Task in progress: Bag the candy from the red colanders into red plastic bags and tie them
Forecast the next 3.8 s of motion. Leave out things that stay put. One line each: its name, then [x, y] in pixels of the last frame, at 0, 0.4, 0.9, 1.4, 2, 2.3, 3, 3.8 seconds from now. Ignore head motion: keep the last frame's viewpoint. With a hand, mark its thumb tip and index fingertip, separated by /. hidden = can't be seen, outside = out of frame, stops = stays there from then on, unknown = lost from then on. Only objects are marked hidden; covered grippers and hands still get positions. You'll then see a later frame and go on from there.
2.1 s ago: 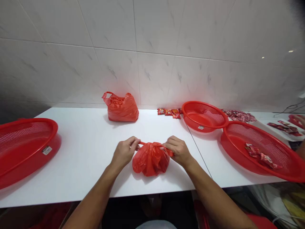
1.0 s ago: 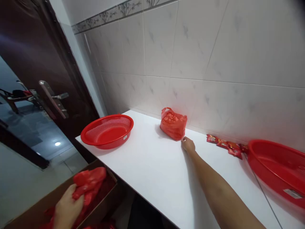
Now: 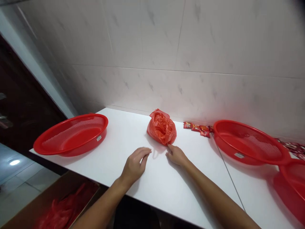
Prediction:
red bag stuffed with spare bags: [162, 128] [170, 131] [170, 131] [147, 116] stops
red plastic bag: hidden hidden [180, 114] [178, 97] [165, 153] [166, 156] [189, 162] [195, 173]
left hand: [146, 155]/[151, 152] [172, 121]/[165, 128] [179, 91]/[179, 102] [148, 75]/[167, 88] [148, 157]/[158, 170] [148, 161]/[148, 171] [175, 163]/[175, 159] [184, 182]/[183, 172]
right hand: [167, 153]/[166, 146] [173, 151]/[172, 142] [179, 146]/[178, 146] [170, 152]/[173, 137] [176, 153]/[175, 147] [179, 152]/[178, 153] [209, 165]/[208, 172] [207, 187]/[200, 177]

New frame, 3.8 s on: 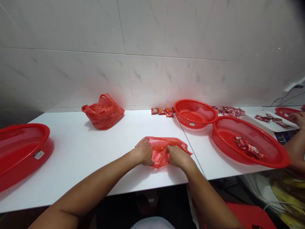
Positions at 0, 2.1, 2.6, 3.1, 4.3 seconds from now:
red plastic bag: [162, 152] [165, 171] [154, 150] [155, 151] [152, 149]
large red colander: [249, 142] [154, 126] [163, 106] [175, 109] [232, 137]
left hand: [154, 164]/[153, 156] [153, 154]/[147, 156] [140, 147]/[142, 142] [145, 143]/[147, 138] [131, 130]/[133, 128]
right hand: [171, 159]/[166, 153] [182, 149]/[173, 148] [177, 139]/[181, 142] [189, 135]/[191, 132] [167, 133]/[170, 137]

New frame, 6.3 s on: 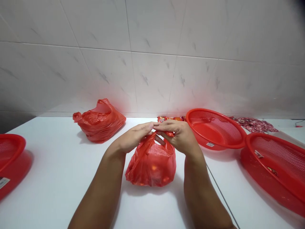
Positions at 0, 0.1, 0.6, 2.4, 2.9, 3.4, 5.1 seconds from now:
red plastic bag: [152, 163] [150, 159] [159, 151] hidden hidden hidden hidden
left hand: [157, 129]/[164, 130] [155, 126]/[162, 135] [132, 135]/[135, 141] unknown
right hand: [158, 132]/[152, 130] [156, 131]/[150, 129] [163, 127]/[173, 138] unknown

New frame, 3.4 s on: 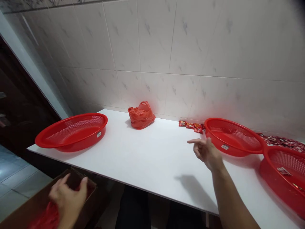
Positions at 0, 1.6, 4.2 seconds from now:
red bag stuffed with spare bags: [142, 116] [143, 111] [137, 111]
left hand: [85, 176]/[71, 170] [146, 98]/[143, 98] [157, 137]/[158, 126]
right hand: [206, 137]/[188, 143] [174, 134]/[169, 140] [189, 135]/[189, 134]

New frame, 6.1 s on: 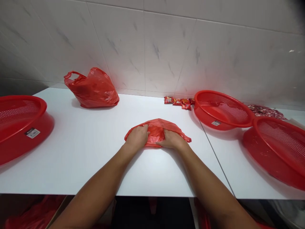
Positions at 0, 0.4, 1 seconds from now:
red plastic bag: [156, 133] [150, 133] [161, 132]
left hand: [148, 134]/[147, 134] [149, 138]/[143, 134] [157, 140]/[161, 136]

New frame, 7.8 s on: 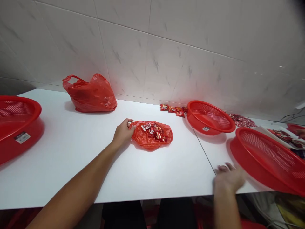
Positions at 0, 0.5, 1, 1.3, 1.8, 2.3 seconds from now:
red plastic bag: [152, 135] [152, 135] [152, 126] [161, 122] [179, 117] [173, 130]
left hand: [136, 126]/[134, 122] [136, 126]/[136, 122] [130, 116]/[125, 114] [139, 100]/[134, 96] [157, 90]/[151, 80] [173, 104]/[173, 104]
right hand: [224, 154]/[226, 157] [170, 132]/[171, 133] [177, 105]/[176, 110] [186, 101]/[187, 105] [202, 93]/[201, 84] [160, 115]/[164, 118]

